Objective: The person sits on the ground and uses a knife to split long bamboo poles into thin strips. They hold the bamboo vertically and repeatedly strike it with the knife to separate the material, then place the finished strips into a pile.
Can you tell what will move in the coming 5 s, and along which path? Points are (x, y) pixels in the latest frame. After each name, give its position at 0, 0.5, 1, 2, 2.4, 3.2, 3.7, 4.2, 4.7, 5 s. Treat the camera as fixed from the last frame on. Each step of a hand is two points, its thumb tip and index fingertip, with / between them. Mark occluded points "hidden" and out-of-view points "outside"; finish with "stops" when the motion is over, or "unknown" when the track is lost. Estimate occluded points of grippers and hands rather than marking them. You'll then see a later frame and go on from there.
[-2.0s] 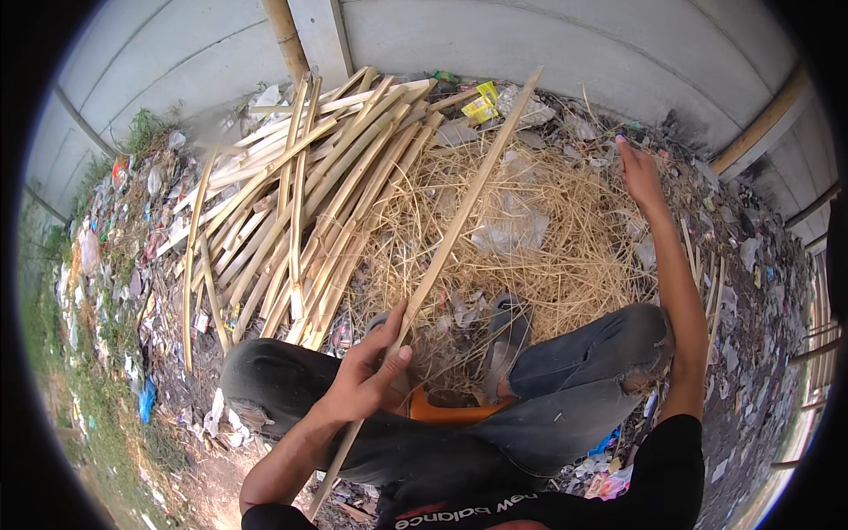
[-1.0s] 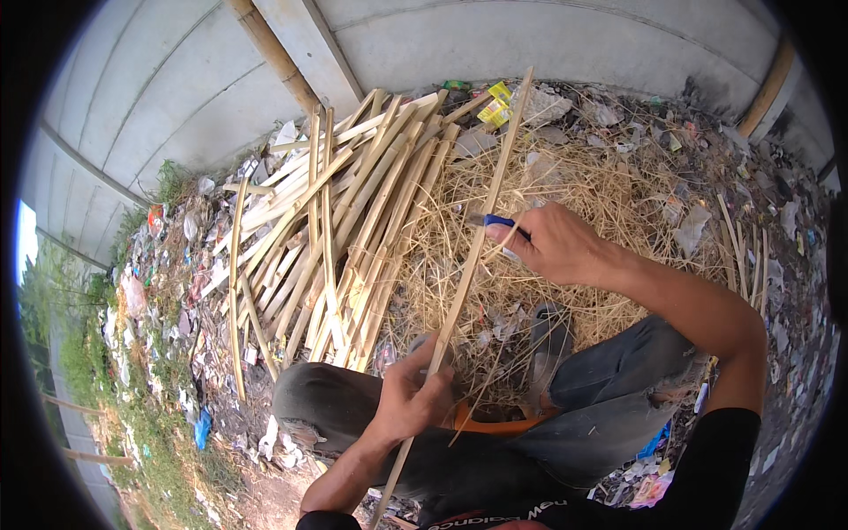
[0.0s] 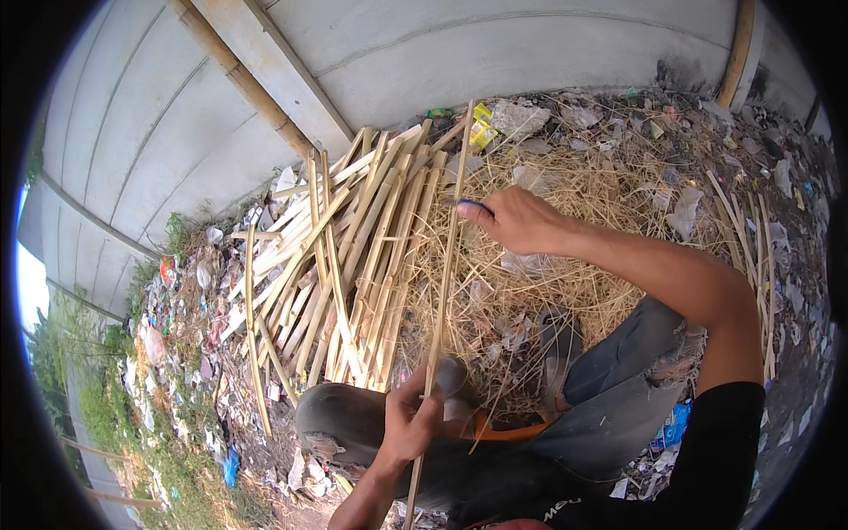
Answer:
long bamboo strip: (440, 318) (425, 303) (436, 293) (499, 340) (429, 317) (443, 314) (478, 324) (412, 304) (442, 304) (436, 313)
blue utility knife: (474, 205) (560, 91) (448, 317) (636, 80) (497, 193) (471, 215) (567, 90) (549, 115) (474, 282) (467, 277)
left hand: (440, 393)/(438, 361) (430, 377)/(443, 355) (439, 332)/(457, 346) (456, 436)/(464, 448) (459, 357)/(437, 343) (459, 358)/(442, 344) (466, 438)/(458, 417) (432, 412)/(416, 392) (455, 365)/(436, 326) (453, 366)/(438, 332)
right hand: (460, 212)/(506, 235) (560, 97)/(586, 133) (442, 333)/(482, 313) (623, 80)/(638, 115) (484, 201)/(523, 219) (460, 229)/(505, 229) (563, 95)/(584, 125) (543, 126)/(570, 120) (469, 303)/(505, 287) (460, 294)/(502, 278)

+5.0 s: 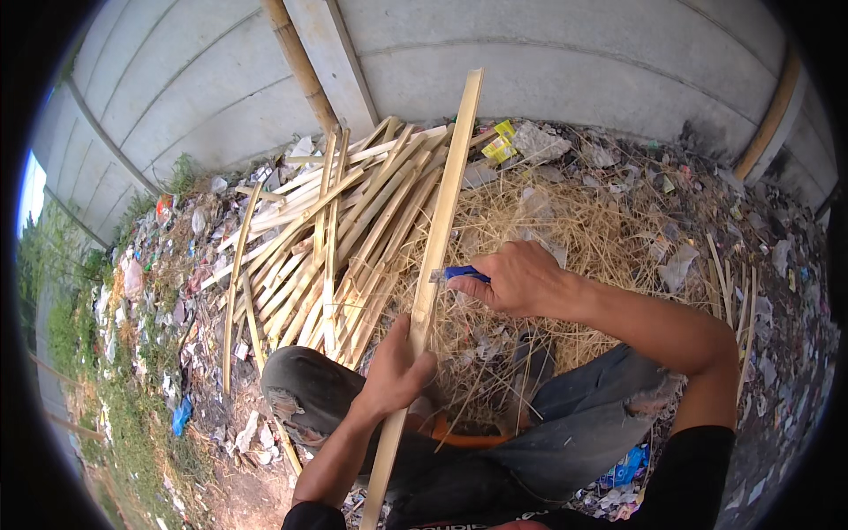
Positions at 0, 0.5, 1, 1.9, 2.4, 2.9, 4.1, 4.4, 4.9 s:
long bamboo strip: (424, 302) (486, 356) (437, 307) (418, 285) (415, 287) (460, 300) (470, 296) (455, 291) (438, 288)
blue utility knife: (462, 273) (658, 140) (560, 279) (482, 307) (517, 220) (532, 197) (535, 174) (503, 221) (465, 296)
left hand: (430, 355)/(422, 321) (416, 464)/(422, 436) (409, 401)/(424, 373) (448, 339)/(435, 331) (434, 345)/(428, 338) (456, 368)/(455, 352) (461, 362)/(466, 345) (456, 345)/(463, 327) (452, 331)/(454, 325)
right hand: (454, 286)/(494, 282) (653, 135)/(660, 170) (568, 288)/(584, 278) (486, 324)/(501, 302) (521, 229)/(529, 234) (521, 201)/(539, 214) (525, 188)/(547, 212) (490, 240)/(512, 252) (450, 311)/(478, 308)

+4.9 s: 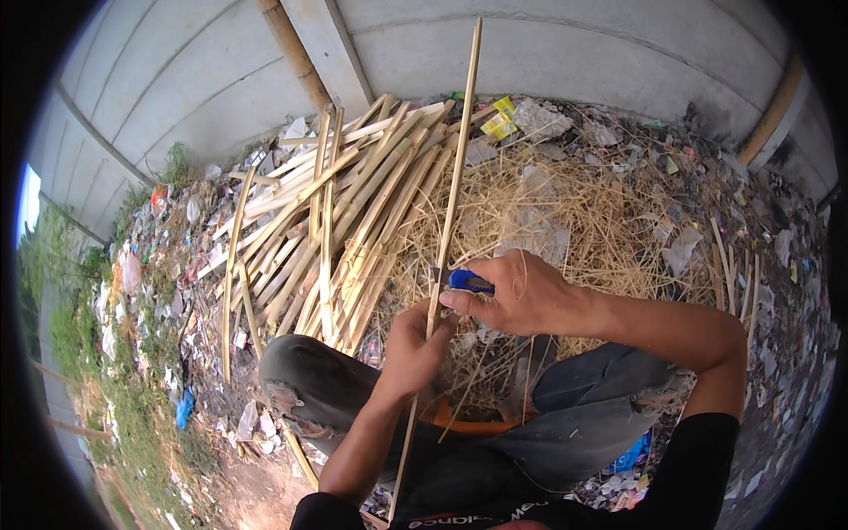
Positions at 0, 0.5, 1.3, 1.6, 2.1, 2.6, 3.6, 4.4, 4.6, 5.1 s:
long bamboo strip: (439, 272) (442, 275) (467, 269) (461, 268) (461, 270) (463, 276) (470, 264) (416, 274) (435, 263) (447, 267)
blue utility knife: (468, 281) (470, 278) (501, 246) (505, 234) (504, 217) (501, 244) (505, 226) (492, 259) (520, 213) (483, 251)
left hand: (453, 317)/(456, 311) (461, 313)/(461, 296) (470, 335)/(463, 299) (466, 335)/(457, 298) (459, 331)/(443, 290) (453, 344)/(436, 301) (455, 335)/(438, 288) (425, 321)/(414, 290) (442, 324)/(428, 290) (453, 329)/(425, 297)
right hand: (451, 299)/(481, 293) (451, 301)/(491, 290) (474, 263)/(509, 270) (473, 252)/(515, 258) (481, 254)/(505, 225) (474, 266)/(517, 265) (482, 241)/(509, 246) (491, 289)/(498, 259) (506, 238)/(525, 222) (477, 258)/(506, 257)

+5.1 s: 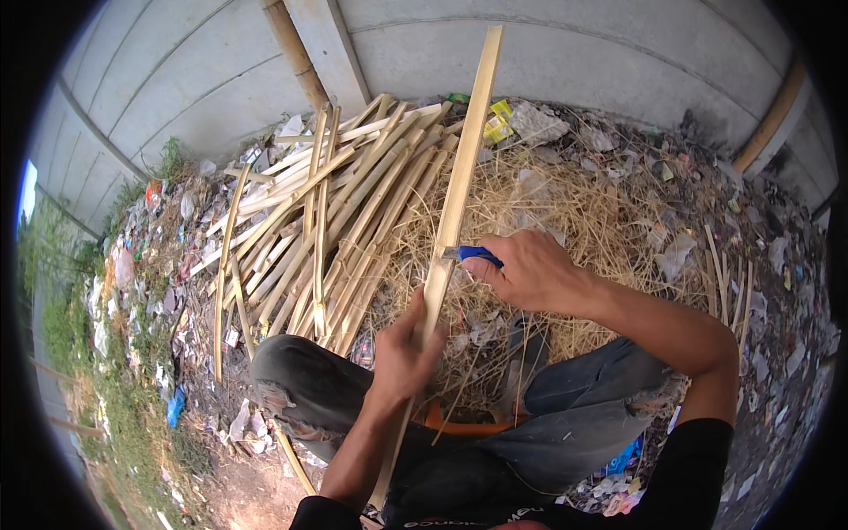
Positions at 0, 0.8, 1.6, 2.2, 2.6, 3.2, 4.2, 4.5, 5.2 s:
long bamboo strip: (440, 269) (447, 280) (453, 281) (504, 311) (474, 303) (460, 291) (530, 324) (500, 312) (483, 272)
blue utility knife: (477, 254) (493, 241) (503, 229) (630, 87) (499, 256) (482, 287) (650, 118) (618, 153) (549, 216)
left hand: (445, 332)/(418, 299) (447, 353)/(426, 318) (439, 378)/(433, 340) (428, 436)/(442, 398) (444, 386)/(462, 355) (443, 374)/(455, 348) (430, 439)/(442, 418) (435, 418)/(439, 391) (445, 387)/(447, 352)
right hand: (471, 261)/(500, 260) (491, 243)/(515, 249) (510, 231)/(536, 233) (623, 88)/(630, 117) (493, 265)/(517, 263) (480, 289)/(499, 290) (640, 114)/(645, 143) (617, 116)/(605, 140) (514, 222)/(519, 230)

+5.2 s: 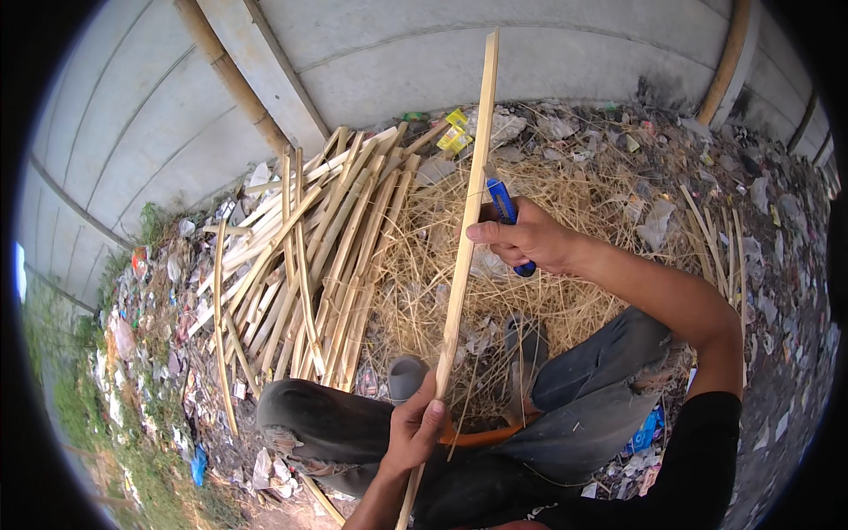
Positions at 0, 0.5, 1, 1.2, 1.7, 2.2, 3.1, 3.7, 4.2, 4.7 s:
long bamboo strip: (458, 285) (470, 290) (438, 289) (430, 294) (440, 302) (476, 320) (428, 303) (452, 320) (490, 319) (460, 296)
blue utility knife: (507, 219) (508, 212) (451, 309) (450, 282) (460, 270) (567, 123) (452, 309) (504, 161) (594, 153) (509, 225)
left hand: (442, 401)/(439, 368) (457, 389)/(448, 354) (435, 368)/(437, 346) (434, 364)/(437, 347) (433, 383)/(431, 357) (437, 426)/(436, 396) (434, 368)/(414, 339) (447, 396)/(431, 361) (450, 434)/(440, 398) (457, 376)/(450, 341)
right hand: (473, 232)/(481, 238) (461, 237)/(481, 236) (450, 318)/(465, 302) (448, 277)/(465, 266) (457, 270)/(471, 262) (561, 120)/(574, 133) (447, 315)/(466, 299) (493, 164)/(512, 180) (580, 110)/(572, 135) (470, 235)/(480, 244)

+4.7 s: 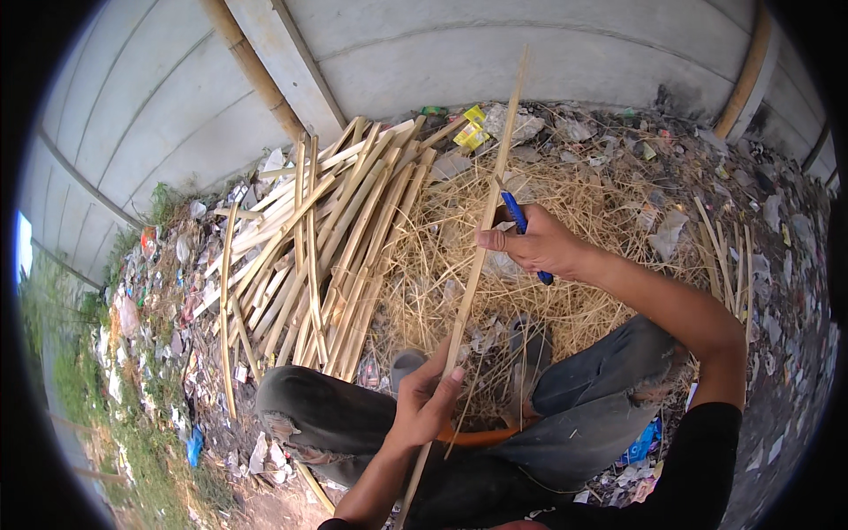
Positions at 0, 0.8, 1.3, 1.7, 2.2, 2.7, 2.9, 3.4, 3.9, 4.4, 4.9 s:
long bamboo strip: (468, 294) (517, 247) (454, 214) (327, 253) (418, 303) (342, 303) (259, 298) (341, 292) (359, 292) stops
blue utility knife: (522, 225) (567, 166) (484, 242) (483, 255) (498, 217) (488, 237) (536, 211) (438, 302) (425, 316) (436, 291) (422, 307)
left hand: (460, 374)/(455, 339) (449, 415)/(467, 399) (461, 342)/(476, 329) (354, 323)/(317, 288) (379, 389)/(368, 355) (328, 319)/(358, 331) (254, 325)/(282, 337) (391, 324)/(367, 314) (406, 335)/(386, 314) (410, 324)/(388, 307) (400, 322)/(381, 301)
right hand: (482, 234)/(491, 243) (533, 150)/(546, 170) (459, 267)/(477, 259) (491, 260)/(488, 252) (510, 218)/(492, 207) (491, 254)/(504, 237) (527, 230)/(543, 218) (444, 318)/(463, 294) (436, 321)/(451, 299) (444, 306)/(464, 286) (434, 319)/(450, 298)

